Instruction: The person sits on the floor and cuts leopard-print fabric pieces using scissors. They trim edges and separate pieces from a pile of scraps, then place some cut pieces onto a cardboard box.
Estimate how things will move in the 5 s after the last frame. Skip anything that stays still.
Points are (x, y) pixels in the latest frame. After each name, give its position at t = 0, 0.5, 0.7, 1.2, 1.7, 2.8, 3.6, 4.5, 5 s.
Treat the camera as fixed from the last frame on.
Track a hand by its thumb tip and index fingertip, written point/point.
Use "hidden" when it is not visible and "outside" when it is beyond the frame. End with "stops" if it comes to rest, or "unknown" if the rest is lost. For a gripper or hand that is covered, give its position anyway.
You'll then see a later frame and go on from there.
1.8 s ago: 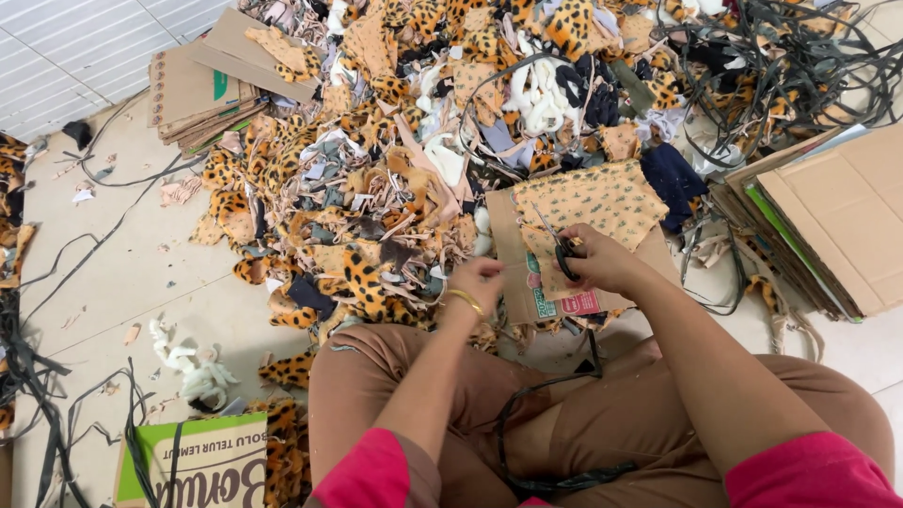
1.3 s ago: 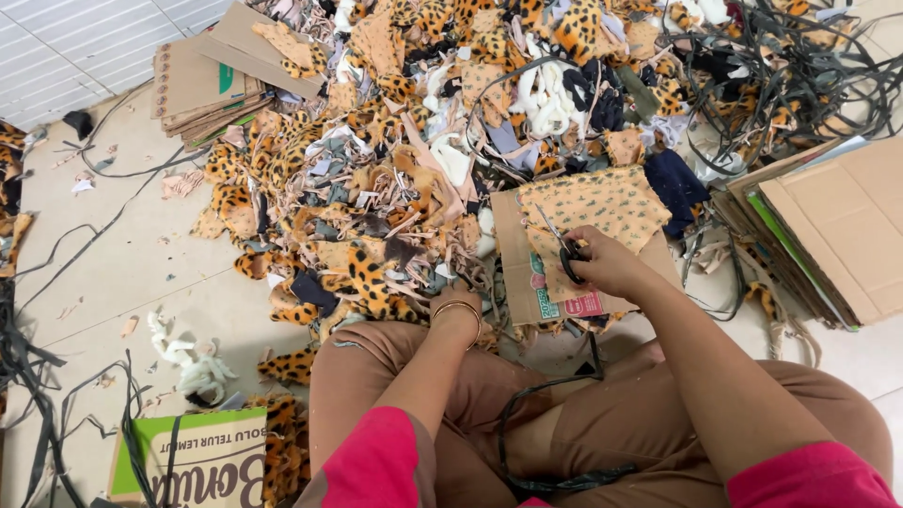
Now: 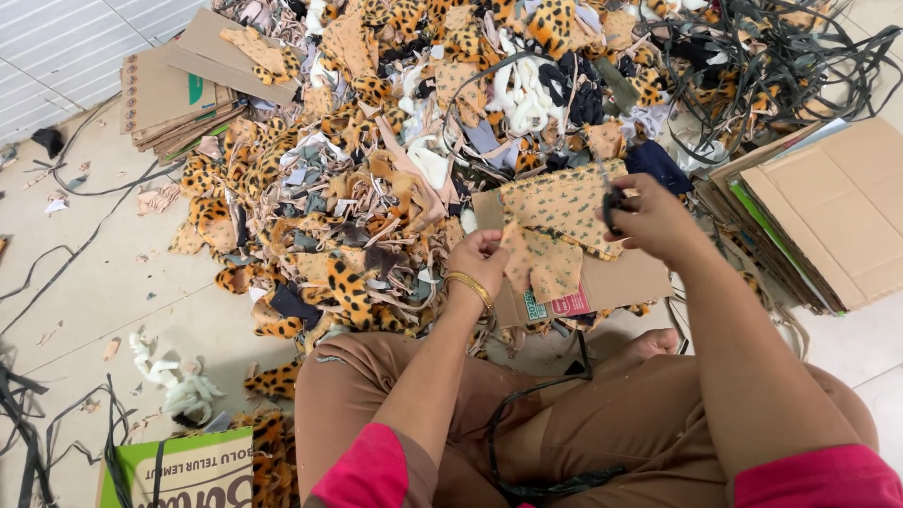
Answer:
black-handled scissors: (612, 206) (601, 221) (601, 236) (600, 239) (598, 263) (644, 211) (625, 230) (644, 208) (643, 211)
small tan spotted fabric piece: (516, 258) (588, 245) (608, 271) (612, 285) (612, 285) (643, 283) hidden (649, 265) (647, 264)
left hand: (510, 255)/(507, 240) (574, 249)/(564, 235) (563, 270)/(558, 255) (555, 288)/(551, 266) (557, 288)/(552, 263) (608, 283)/(609, 276) (627, 255)/(600, 224) (656, 304)/(640, 275) (672, 314)/(647, 275)
right hand: (610, 219)/(615, 190) (590, 248)/(600, 213) (611, 260)/(607, 227) (613, 264)/(600, 235) (617, 278)/(596, 258) (655, 235)/(643, 203) (618, 261)/(619, 226) (655, 235)/(650, 207) (656, 237)/(647, 209)

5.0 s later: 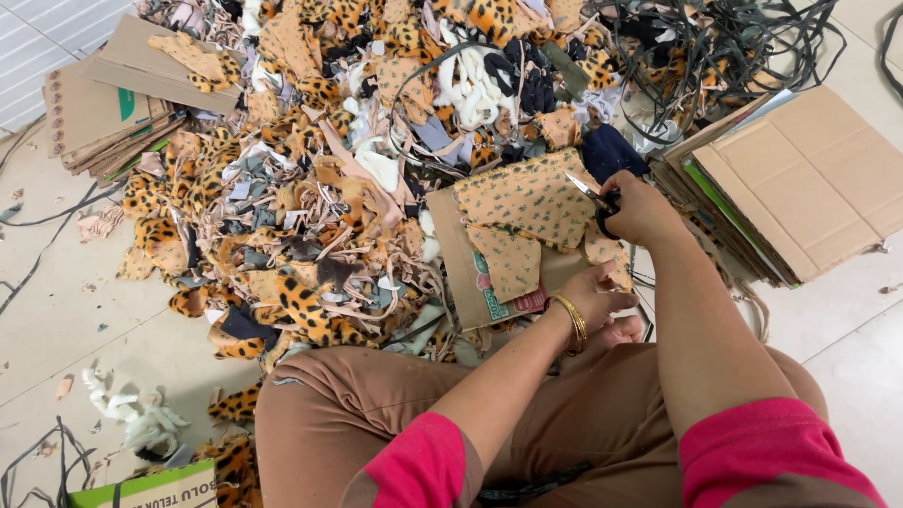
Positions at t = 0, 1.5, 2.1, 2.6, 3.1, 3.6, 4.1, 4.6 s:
black-handled scissors: (598, 200) (592, 194) (589, 193) (568, 196) (545, 215) (467, 338) (470, 334) (477, 337)
orange leopard-print fabric scrap: (302, 303) (302, 303) (302, 303) (306, 305) (274, 298) (363, 291) (379, 287) (404, 306)
left hand: (635, 302)/(610, 263) (648, 327)/(628, 290) (497, 266)/(497, 246) (293, 283)/(275, 285) (283, 305)/(267, 320) (356, 303)/(352, 253) (392, 296)/(365, 258) (426, 314)/(395, 273)
right hand: (612, 227)/(603, 198) (600, 220)/(597, 190) (584, 216)/(587, 183) (566, 217)/(565, 185) (540, 242)/(540, 209) (476, 376)/(452, 341) (479, 368)/(452, 329) (478, 366)/(458, 327)

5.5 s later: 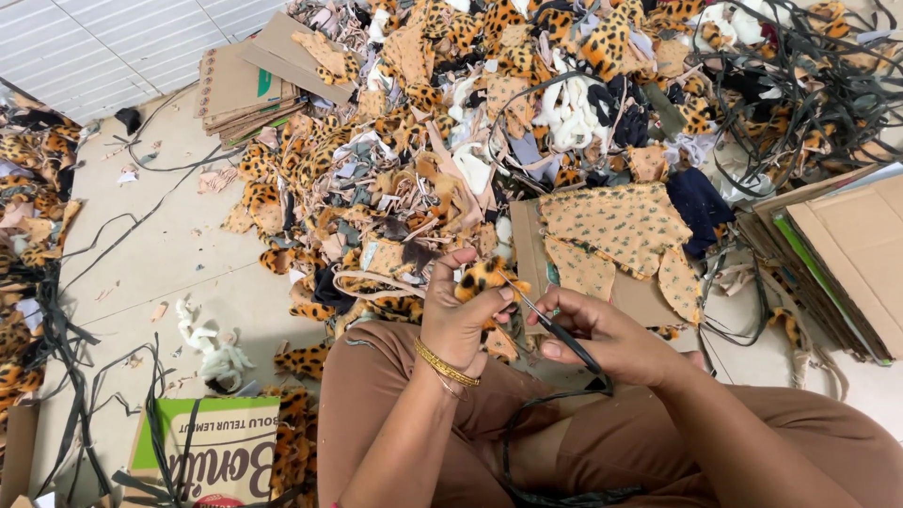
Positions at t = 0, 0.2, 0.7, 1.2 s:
orange leopard-print fabric scrap: (488, 282) (492, 287) (490, 289) (494, 303)
left hand: (509, 294)/(476, 258) (514, 297)/(482, 258) (514, 301)/(501, 254) (516, 317)/(523, 284)
right hand: (540, 347)/(530, 321) (543, 347)/(531, 320) (537, 353)/(525, 321) (537, 364)/(513, 333)

